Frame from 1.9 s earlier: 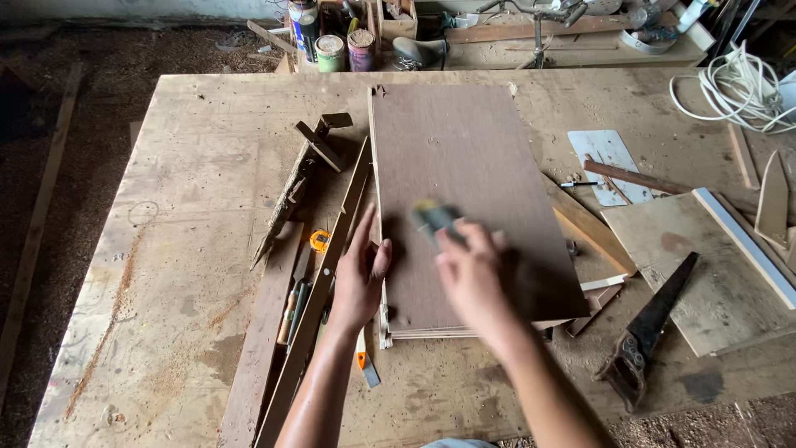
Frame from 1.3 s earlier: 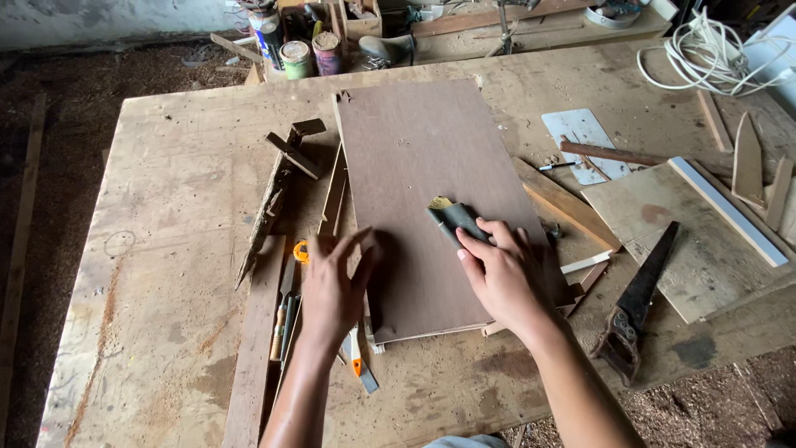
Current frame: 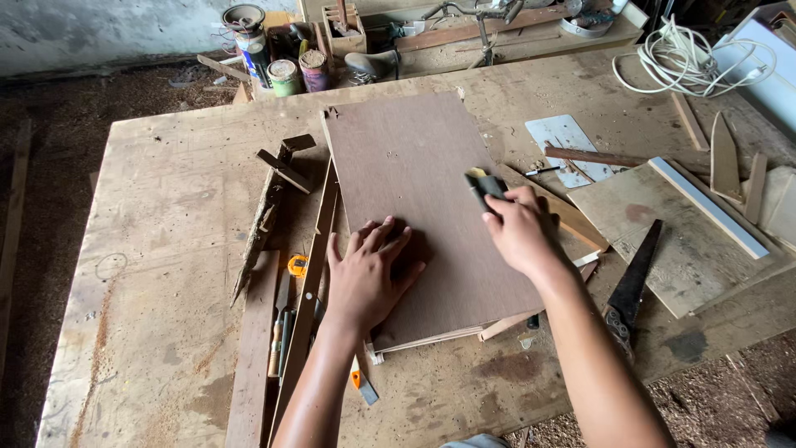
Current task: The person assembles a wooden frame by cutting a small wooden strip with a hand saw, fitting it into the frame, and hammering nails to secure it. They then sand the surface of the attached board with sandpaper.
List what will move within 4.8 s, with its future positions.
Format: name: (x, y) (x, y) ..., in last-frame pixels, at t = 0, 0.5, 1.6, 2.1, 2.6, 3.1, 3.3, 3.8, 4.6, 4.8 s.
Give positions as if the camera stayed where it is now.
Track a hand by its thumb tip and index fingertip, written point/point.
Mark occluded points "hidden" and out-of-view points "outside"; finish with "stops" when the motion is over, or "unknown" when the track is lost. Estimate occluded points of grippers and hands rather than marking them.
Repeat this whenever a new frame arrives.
dark sandpaper wrapped around a block: (486, 189) (456, 263) (474, 243) (489, 227) (496, 207) (487, 159) (489, 184) (480, 175) (456, 149) (460, 119)
left hand: (420, 267)/(405, 232) (423, 278)/(405, 230) (494, 260)/(443, 224) (510, 233)/(443, 228) (497, 222)/(447, 218) (504, 226)/(458, 204) (506, 230)/(459, 208) (507, 225)/(451, 200) (502, 208)/(445, 175) (503, 206)/(445, 176)
right hand: (472, 228)/(475, 215) (482, 283)/(475, 270) (503, 263)/(483, 246) (512, 242)/(492, 228) (529, 228)/(507, 212) (511, 194)/(494, 184) (510, 191)/(493, 180) (506, 179)/(488, 174) (478, 159)/(464, 146) (475, 145)/(464, 134)

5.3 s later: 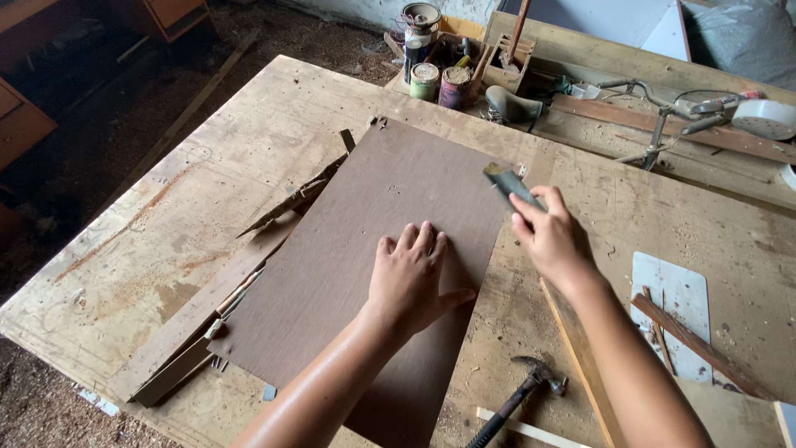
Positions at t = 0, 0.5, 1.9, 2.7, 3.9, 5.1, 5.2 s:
dark sandpaper wrapped around a block: (511, 188) (507, 186) (478, 254) (489, 255) (438, 380) (471, 350) (463, 380)
left hand: (470, 305)/(436, 234) (474, 305)/(439, 234) (472, 296)/(437, 229) (473, 298)/(433, 230) (417, 356)/(395, 293) (396, 356)/(400, 319) (373, 366)/(386, 337)
right hand: (507, 230)/(505, 213) (500, 229)/(501, 216) (493, 272)/(489, 250) (489, 300)/(490, 275) (450, 398)/(449, 375) (472, 404)/(475, 369) (465, 432)/(475, 392)

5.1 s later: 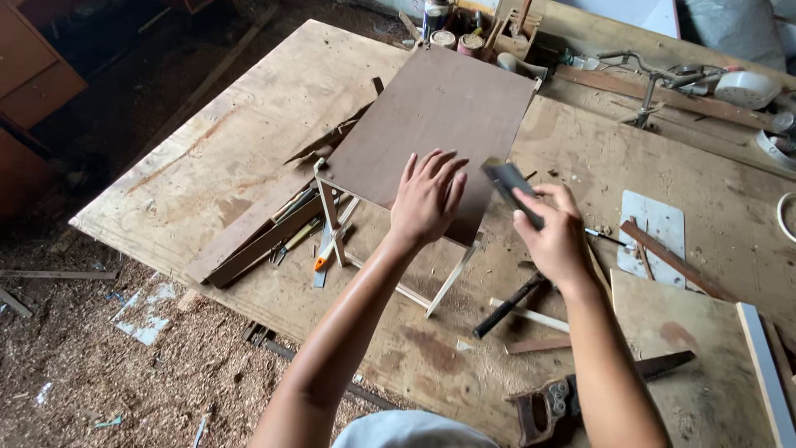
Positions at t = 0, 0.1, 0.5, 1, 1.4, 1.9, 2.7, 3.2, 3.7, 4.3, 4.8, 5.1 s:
dark sandpaper wrapped around a block: (510, 187) (508, 196) (455, 223) (392, 213) (433, 211) (426, 207) (410, 202) (400, 196) (392, 199) (385, 205) (396, 201) (406, 190)
left hand: (460, 185)/(461, 165) (447, 186)/(456, 166) (401, 223)/(379, 180) (390, 234)/(373, 187) (392, 241)/(369, 184) (392, 244)/(369, 185) (395, 251)/(370, 187) (394, 250)/(369, 188) (393, 255)/(367, 187) (394, 256)/(370, 187) (395, 254)/(371, 191) (392, 247)/(370, 191)
right hand: (509, 223)/(511, 203) (507, 230)/(514, 207) (443, 279)/(458, 238) (379, 269)/(394, 228) (410, 262)/(429, 229) (416, 259)/(424, 225) (399, 252)/(406, 216) (389, 249)/(394, 213) (387, 247)/(392, 214) (394, 245)/(396, 213) stops

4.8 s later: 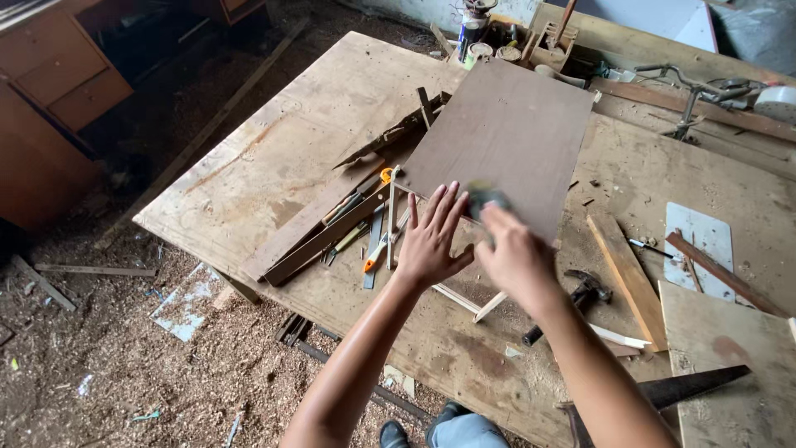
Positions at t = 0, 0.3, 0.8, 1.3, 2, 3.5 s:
dark sandpaper wrapped around a block: (488, 202) (498, 191) (497, 193) (480, 184) (419, 176) (435, 158)
left hand: (476, 254)/(458, 191) (471, 247)/(457, 190) (440, 219)/(417, 177) (409, 201)/(412, 171) (404, 203)/(399, 156) (425, 176)/(424, 168)
right hand: (480, 240)/(481, 211) (482, 239)/(486, 209) (502, 240)/(497, 208) (465, 226)/(480, 196) (411, 207)/(437, 185) (465, 167)/(442, 148)

